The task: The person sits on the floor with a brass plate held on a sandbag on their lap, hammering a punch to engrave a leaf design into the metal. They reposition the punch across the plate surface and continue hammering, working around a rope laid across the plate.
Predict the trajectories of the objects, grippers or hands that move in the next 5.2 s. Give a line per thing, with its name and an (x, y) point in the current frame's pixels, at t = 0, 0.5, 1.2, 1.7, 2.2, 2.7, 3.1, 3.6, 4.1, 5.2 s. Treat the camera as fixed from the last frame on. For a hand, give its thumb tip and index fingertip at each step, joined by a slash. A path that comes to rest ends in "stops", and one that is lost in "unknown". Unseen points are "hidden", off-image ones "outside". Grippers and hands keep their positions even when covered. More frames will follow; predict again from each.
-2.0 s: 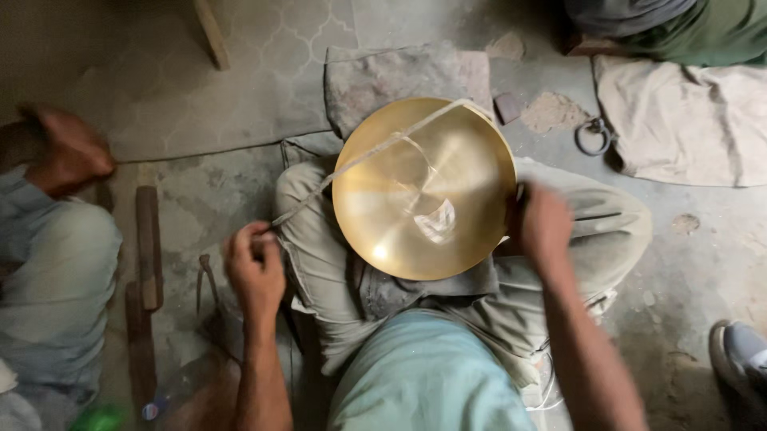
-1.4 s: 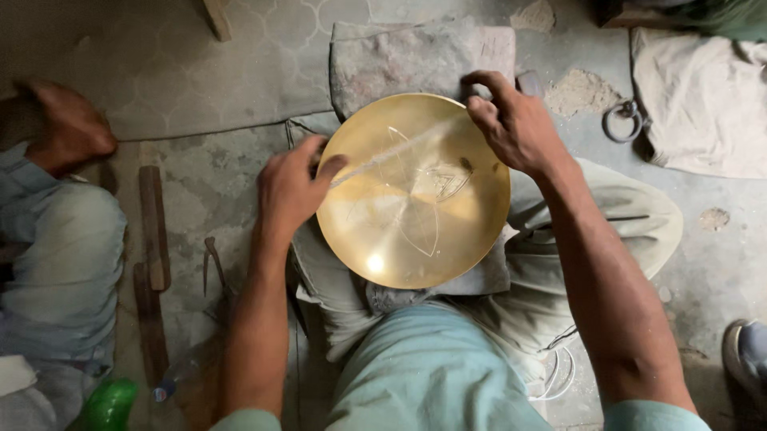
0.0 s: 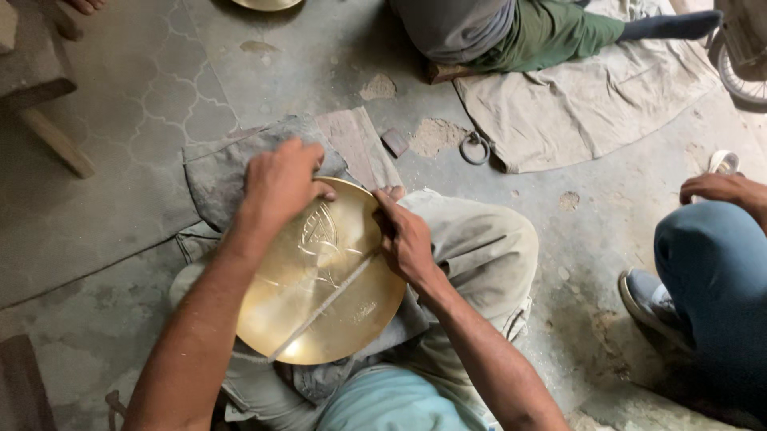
round brass plate: (321, 273) (320, 267) (318, 259) (305, 259) stops
white rope: (327, 302) (329, 296) (340, 284) (313, 273) stops
small engraving punch: hidden hidden hidden (203, 357) (171, 361) (193, 261) (251, 186) (254, 190) (260, 190) (270, 184)
wooden mallet bar: hidden hidden hidden hidden hidden hidden (516, 279) (453, 166) (312, 121) (356, 120)
grey cloth pad: (246, 165) (276, 159) (266, 171) stops
left hand: (338, 193)/(317, 160) (308, 134)/(287, 115) (228, 311)/(215, 310) (219, 337)/(205, 337) (177, 354)/(172, 354) (219, 252)/(195, 249) (271, 185)/(247, 176) (270, 188)/(255, 186) (272, 193)/(266, 193) (284, 188)/(265, 172)
right hand: (374, 209)/(367, 173) (379, 208)/(371, 174) (396, 216)/(403, 218) (440, 209)/(442, 185) (442, 309)/(450, 289) (447, 323)/(448, 302) (487, 280)/(505, 274) (435, 167)/(434, 148) (348, 136)/(302, 110) (377, 143)/(342, 121)

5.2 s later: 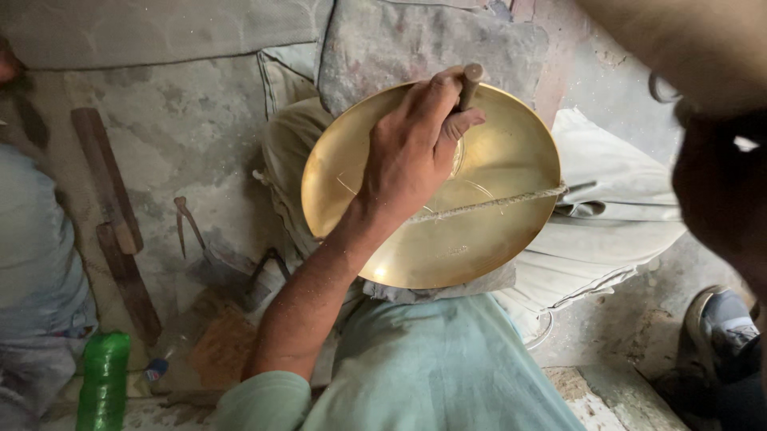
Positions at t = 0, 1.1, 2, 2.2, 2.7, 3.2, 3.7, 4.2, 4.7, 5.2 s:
small engraving punch: (465, 98) (462, 114) (463, 117) (469, 119) (459, 126) (470, 118) (493, 131) (238, 267) (301, 276) (422, 121)
wooden mallet bar: (707, 60) (654, 60) (648, 78) (664, 86) (635, 86) (666, 84) (665, 133) (638, 272) (645, 282) (686, 248)
left hand: (480, 112)/(467, 76) (477, 121)/(462, 102) (480, 129)/(461, 107) (485, 128)/(469, 105) (479, 134)/(457, 121) (483, 136)/(463, 122) (489, 150)/(487, 122) (264, 265)/(242, 252) (328, 281)/(308, 262) (449, 135)/(424, 114)
right hand: (699, 115)/(692, 57) (694, 121)/(690, 67) (685, 121)/(680, 75) (686, 125)/(681, 80) (682, 125)/(677, 83) (672, 124)/(665, 85) (701, 199)/(715, 145) (598, 263)/(618, 259) (609, 275)/(627, 271) (647, 248)/(670, 243)

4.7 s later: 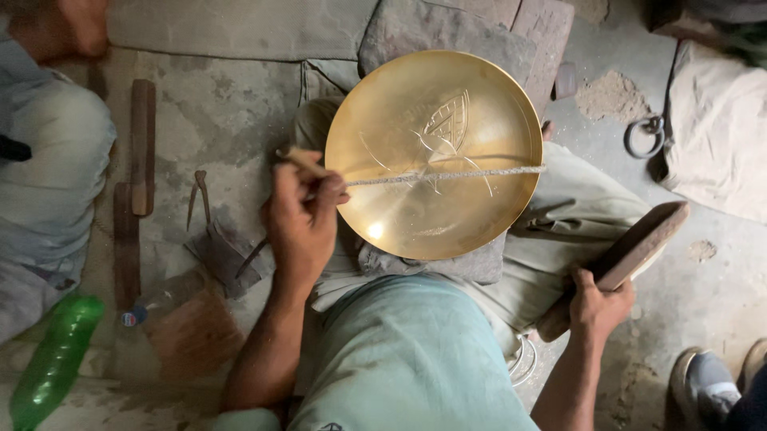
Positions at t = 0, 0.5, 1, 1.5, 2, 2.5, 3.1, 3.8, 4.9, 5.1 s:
small engraving punch: (312, 166) (431, 54) (443, 52) (445, 60) (451, 57) (453, 57) (457, 58) (455, 68) (451, 61) (451, 58)
wooden mallet bar: (614, 269) (647, 234) outside outside outside outside outside (598, 2) outside outside
left hand: (334, 174)/(319, 158) (450, 67)/(433, 51) (459, 63)/(442, 48) (458, 70)/(444, 67) (463, 70)/(449, 54) (469, 67)/(452, 58) (469, 68)/(457, 49) (466, 71)/(454, 57) stops
right hand: (581, 262)/(597, 261) (613, 232)/(634, 234) (630, 31)/outside outside (636, 21)/outside (637, 29)/outside (628, 26)/outside (619, 32)/outside (615, 25)/outside (616, 24)/outside

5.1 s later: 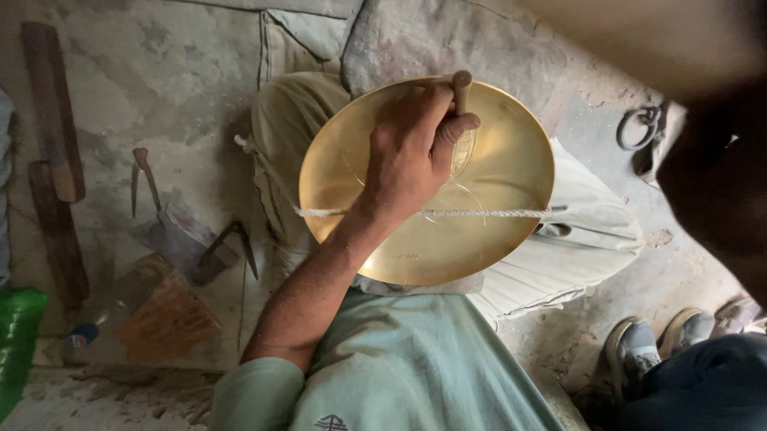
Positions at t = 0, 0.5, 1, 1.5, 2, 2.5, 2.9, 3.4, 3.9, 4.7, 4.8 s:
wooden mallet bar: (695, 54) (716, 46) (664, 78) (654, 73) (660, 70) (649, 73) (678, 53) (658, 60) (726, 97) (712, 23) (693, 22)
left hand: (475, 119)/(461, 95) (473, 120)/(462, 93) (476, 119)/(462, 100) (474, 118)/(459, 99) (474, 119)/(458, 102) (476, 121)/(462, 98) (474, 118)/(461, 97) (473, 113)/(459, 96) (479, 114)/(459, 115) (473, 109)/(453, 99) (472, 111)/(455, 97)
right hand: (680, 108)/(675, 62) (685, 114)/(680, 62) (685, 115)/(680, 64) (682, 112)/(677, 60) (682, 105)/(675, 50) (684, 106)/(677, 52) (678, 118)/(676, 55) (707, 111)/(704, 22) (732, 97)/(710, 30) (718, 65)/outside (704, 55)/outside

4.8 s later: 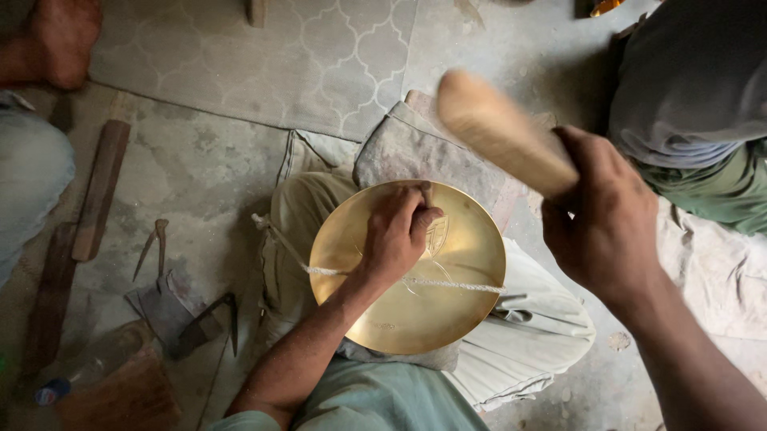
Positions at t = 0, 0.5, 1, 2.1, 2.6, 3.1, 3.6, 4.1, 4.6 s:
wooden mallet bar: (551, 168) (553, 170) (571, 181) (550, 177) (552, 184) (549, 183) stops
right hand: (561, 184)/(551, 139) (578, 192)/(547, 150) (572, 193)/(557, 142) (564, 189)/(557, 140) (570, 197)/(554, 153) (566, 195)/(555, 145) (567, 198)/(549, 168) (559, 196)/(545, 152) (562, 201)/(545, 171)

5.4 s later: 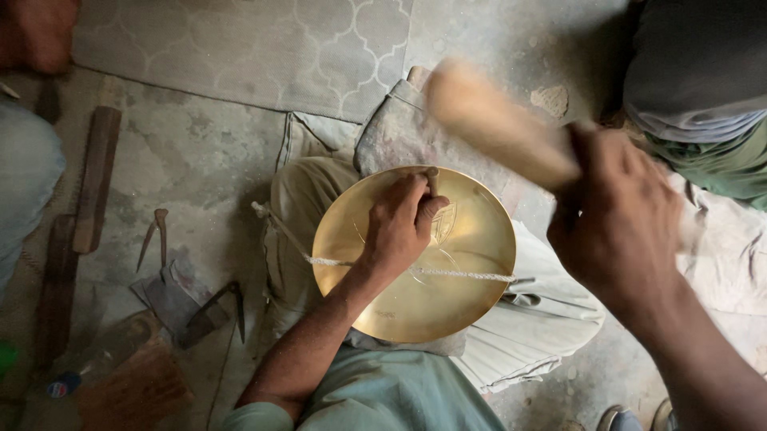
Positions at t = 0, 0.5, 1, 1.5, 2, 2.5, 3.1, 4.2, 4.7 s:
wooden mallet bar: (561, 165) (567, 159) (572, 177) (564, 160) (574, 160) (571, 182) (576, 188) (553, 174) (573, 180)
right hand: (583, 181)/(557, 152) (566, 181)/(561, 142) (591, 185)/(566, 150) (577, 177)/(556, 138) (575, 181)/(573, 133) (586, 183)/(563, 153) (569, 186)/(540, 148) (570, 183)/(556, 141) (570, 169)/(550, 146)

